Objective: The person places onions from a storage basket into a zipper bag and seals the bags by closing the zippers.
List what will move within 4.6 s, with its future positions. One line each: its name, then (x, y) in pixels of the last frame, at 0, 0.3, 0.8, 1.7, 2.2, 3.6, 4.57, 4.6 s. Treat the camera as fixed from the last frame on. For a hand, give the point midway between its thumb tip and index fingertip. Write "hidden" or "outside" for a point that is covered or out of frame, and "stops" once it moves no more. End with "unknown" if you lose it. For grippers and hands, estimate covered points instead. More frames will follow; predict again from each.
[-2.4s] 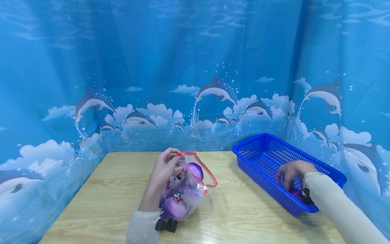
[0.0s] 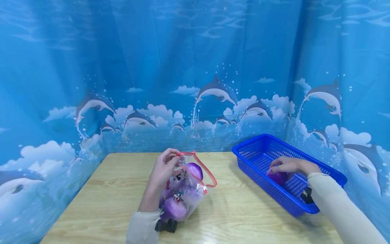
purple onion: (278, 176) (275, 171) (273, 165) (259, 158) (246, 158) (210, 172) (201, 173) (201, 173)
clear zipper bag with red seal: (184, 188) (184, 188) (184, 188) (184, 189) (184, 189) (176, 185) stops
right hand: (270, 171) (269, 167) (268, 162) (255, 157) (240, 158) (204, 172) (198, 171) (198, 171)

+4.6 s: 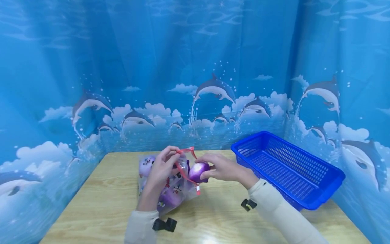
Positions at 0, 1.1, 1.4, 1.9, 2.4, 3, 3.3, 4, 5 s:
purple onion: (199, 172) (197, 181) (199, 183) (198, 190) (186, 178) (192, 160) (193, 155) (191, 170) (194, 163)
clear zipper bag with red seal: (173, 182) (173, 177) (180, 181) (184, 183) (183, 180) (193, 170) (194, 166) (196, 166) (202, 170)
left hand: (181, 154) (179, 153) (178, 152) (180, 153) (166, 146) (166, 161) (161, 154) (169, 144) (165, 144)
right hand: (196, 170) (195, 180) (196, 173) (200, 166) (207, 158) (213, 147) (220, 141) (219, 137) (234, 137)

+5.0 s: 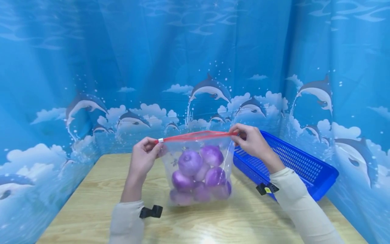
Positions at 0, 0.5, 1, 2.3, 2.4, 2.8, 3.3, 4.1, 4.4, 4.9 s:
purple onion: (190, 163) (190, 165) (191, 168) (193, 176) (192, 176) (189, 175) (189, 176) (190, 172) (190, 172) (187, 171)
clear zipper bag with red seal: (197, 170) (196, 171) (196, 174) (194, 178) (194, 177) (192, 175) stops
left hand: (161, 145) (159, 144) (159, 146) (161, 148) (160, 147) (158, 145) (159, 146) (156, 147) (155, 146) (150, 145)
right hand: (229, 137) (219, 134) (176, 141) (165, 147) (169, 147) (173, 148) (172, 149) (191, 148) (199, 147) (216, 144)

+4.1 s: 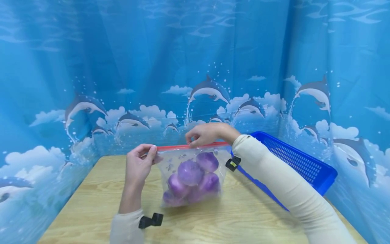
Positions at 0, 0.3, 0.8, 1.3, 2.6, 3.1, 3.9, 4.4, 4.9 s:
left hand: (156, 148) (155, 147) (149, 146) (150, 145) (150, 148) (152, 148) (155, 149) (158, 150) (165, 157)
right hand: (190, 149) (199, 148) (215, 145) (224, 145) (220, 144) (220, 143) (214, 167) (215, 172) (214, 173)

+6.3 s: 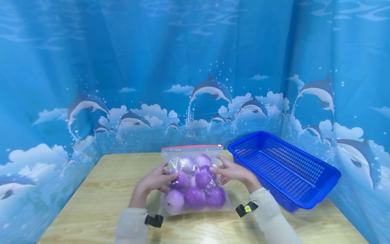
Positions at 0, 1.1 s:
right hand: (214, 161) (207, 172)

